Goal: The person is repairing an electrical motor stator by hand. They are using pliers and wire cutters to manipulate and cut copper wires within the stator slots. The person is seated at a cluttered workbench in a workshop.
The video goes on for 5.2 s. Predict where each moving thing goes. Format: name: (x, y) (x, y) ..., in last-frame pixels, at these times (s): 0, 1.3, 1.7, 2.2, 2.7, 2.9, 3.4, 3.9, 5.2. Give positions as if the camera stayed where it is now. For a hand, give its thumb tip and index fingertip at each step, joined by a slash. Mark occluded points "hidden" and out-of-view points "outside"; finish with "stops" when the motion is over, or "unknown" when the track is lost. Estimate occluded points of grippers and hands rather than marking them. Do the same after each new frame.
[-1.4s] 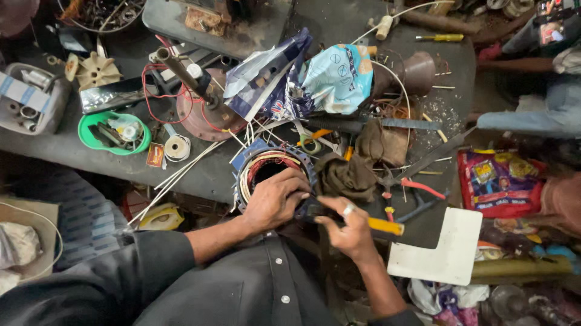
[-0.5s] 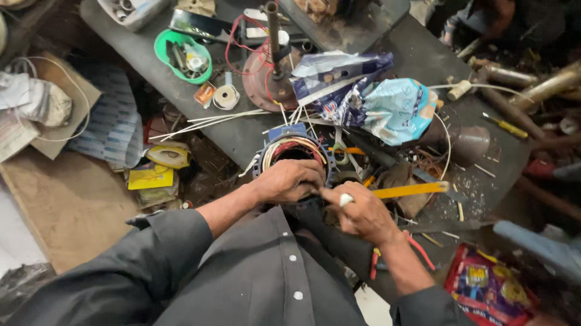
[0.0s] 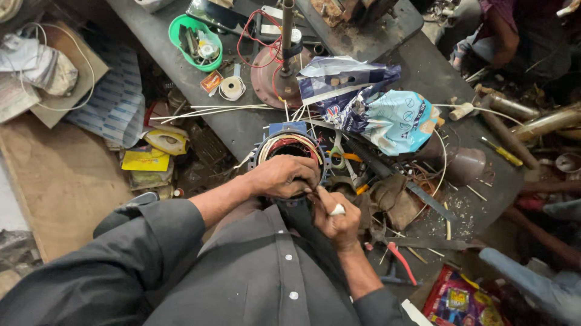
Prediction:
blue motor stator with copper windings: (287, 158) (290, 154) (291, 153) (283, 156) (284, 176) (284, 176) (284, 176) (292, 176) (292, 169)
yellow-handled blade: hidden (367, 225) (358, 226) (348, 227) (339, 228) stops
long white insulation strip: (445, 158) (445, 158) (445, 158) (445, 158) (461, 162) (465, 166) (391, 143) (350, 148) (361, 156)
left hand: (307, 192)/(311, 188) (304, 192)/(309, 188) (304, 189)/(310, 185) (298, 193)/(303, 189) (278, 130)/(280, 124) (296, 143)/(301, 133) (321, 183)/(341, 187) (297, 170)/(305, 166) (279, 202)/(295, 195)
right hand: (318, 194)/(318, 188) (314, 197)/(318, 189) (312, 191)/(324, 183) (347, 191)/(373, 176) (471, 196)/(493, 189) (496, 203)/(515, 202) (414, 201)/(421, 204) (329, 200)/(336, 185) (331, 189)/(330, 177)

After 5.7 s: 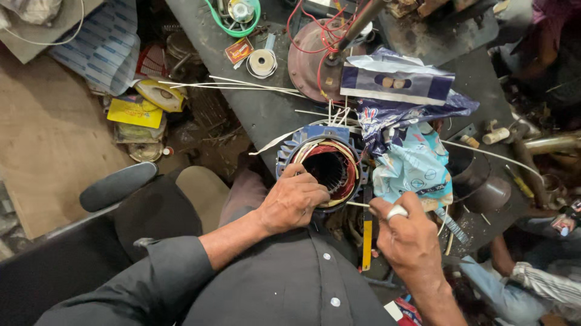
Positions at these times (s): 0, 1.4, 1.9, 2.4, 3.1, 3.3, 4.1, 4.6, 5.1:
blue motor stator with copper windings: (323, 168) (325, 160) (323, 157) (323, 160) (319, 157) (322, 163) (330, 162) stops
long white insulation strip: (444, 220) (406, 215) (413, 231) (419, 246) (412, 237) (412, 236) (512, 261) (549, 253) (490, 300)
red-handled pliers: (402, 273) (402, 273) (402, 273) (402, 273) (402, 273) (402, 273) (402, 273) (402, 273) (380, 258)
left hand: (316, 201)/(326, 200) (327, 187)/(328, 184) (329, 193)/(339, 183) (329, 193)/(339, 167) (335, 200)/(347, 180) (339, 212)/(352, 181) (454, 206)/(454, 200) (472, 164)/(465, 155) (419, 244)/(420, 234)
right hand: (377, 214)/(373, 201) (346, 201)/(340, 194) (351, 202)/(352, 193) (348, 202)/(349, 193) (344, 201)/(345, 194) (349, 204)/(349, 200) (389, 278)/(399, 277) (349, 262)/(401, 251) (366, 249)/(379, 238)

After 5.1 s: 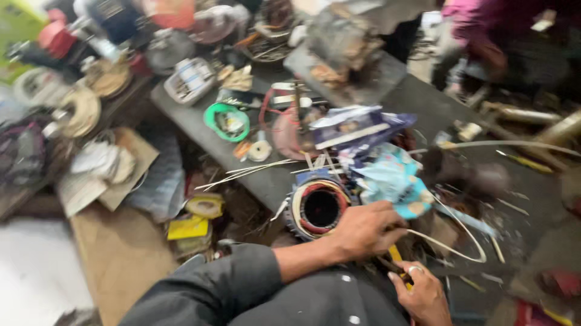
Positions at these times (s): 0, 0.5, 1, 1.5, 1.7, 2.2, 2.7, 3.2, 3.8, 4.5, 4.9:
blue motor stator with copper windings: (318, 206) (318, 206) (318, 206) (318, 206) (318, 206) (318, 206) (318, 206) (318, 206) (318, 206) (289, 189) (290, 188)
long white insulation strip: (477, 256) (479, 247) (497, 257) (501, 249) (494, 253) (483, 233) (461, 224) (438, 227) (417, 228) stops
navy and light blue plastic bag: (370, 158) (359, 149) (439, 123) (402, 105) (364, 103) stops
red-handled pliers: (399, 273) (404, 291) stops
green-handled scissors: hidden hidden (355, 167) (355, 167) (355, 167) (369, 216) (385, 274) (399, 255) (391, 233) stops
short white insulation piece: hidden hidden hidden hidden hidden hidden hidden hidden (348, 209) (333, 226) (329, 224)
left hand: (403, 236)/(400, 228) (406, 226)/(404, 219) (425, 219)/(423, 213) (405, 198)/(408, 186) (400, 200)/(403, 189) (398, 184)/(395, 175) (393, 190)/(389, 187) (347, 161)/(350, 159) (350, 207)/(355, 207) (306, 207)/(311, 205) (306, 206)/(311, 205)
right hand: (393, 274)/(400, 258) (385, 195)/(384, 166) (442, 179)/(455, 173) (365, 183)/(380, 157) (354, 199)/(363, 159) (366, 204)/(373, 191) (371, 264)/(382, 265) (389, 269)/(411, 272) (345, 220)/(343, 217) (328, 224)/(329, 223) (328, 222)/(327, 222)

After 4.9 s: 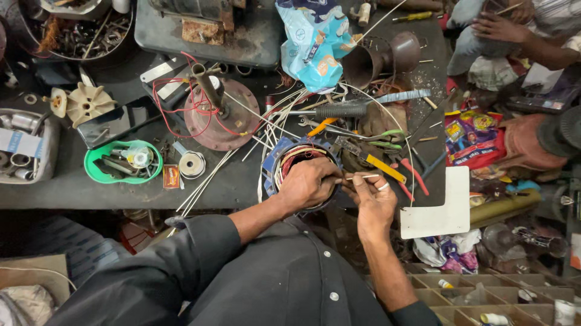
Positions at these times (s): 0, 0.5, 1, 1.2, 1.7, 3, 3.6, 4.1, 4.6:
short white insulation piece: (360, 177) (341, 182) hidden hidden hidden (341, 171) hidden hidden hidden
left hand: (337, 181)/(339, 176) (325, 178)/(334, 166) (320, 178)/(325, 167) (323, 182)/(325, 168) (328, 179)/(329, 176) (326, 167)/(329, 163) (325, 168)/(325, 162) (322, 170)/(321, 166) (318, 175)/(320, 167)
right hand: (358, 177)/(356, 176) (342, 184)/(341, 178) (326, 179)/(332, 176) (326, 181)/(333, 170) (347, 194)/(354, 179) (338, 174)/(341, 176) (327, 186)/(338, 167) (326, 185)/(328, 175) (330, 184)/(330, 176)

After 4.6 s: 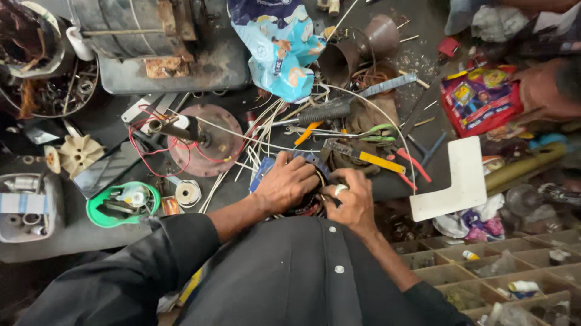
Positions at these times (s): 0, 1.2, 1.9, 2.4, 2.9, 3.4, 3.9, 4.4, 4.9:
short white insulation piece: hidden hidden hidden (335, 180) (331, 178) (328, 176) (321, 178) hidden hidden
right hand: (325, 201)/(325, 193) (325, 192)/(326, 184) (322, 196)/(325, 182) (331, 180)/(331, 177) (323, 191)/(326, 183) (326, 178)/(326, 170) (325, 179)/(322, 173) stops

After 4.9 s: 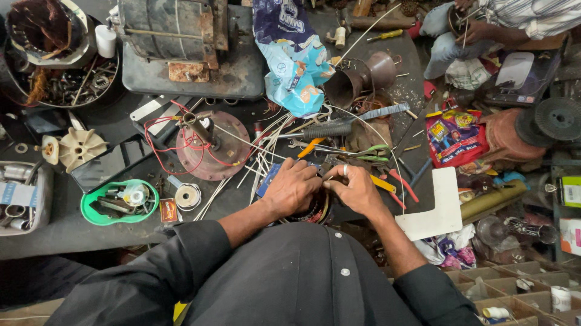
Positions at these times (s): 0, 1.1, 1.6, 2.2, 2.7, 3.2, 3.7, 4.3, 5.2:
right hand: (327, 183)/(325, 180) (332, 183)/(335, 180) (336, 183)/(323, 170) (338, 190)/(334, 175) (337, 186)/(339, 165) (331, 194)/(332, 190) (330, 200)/(336, 201) (328, 200)/(330, 192) (329, 198)/(328, 194)

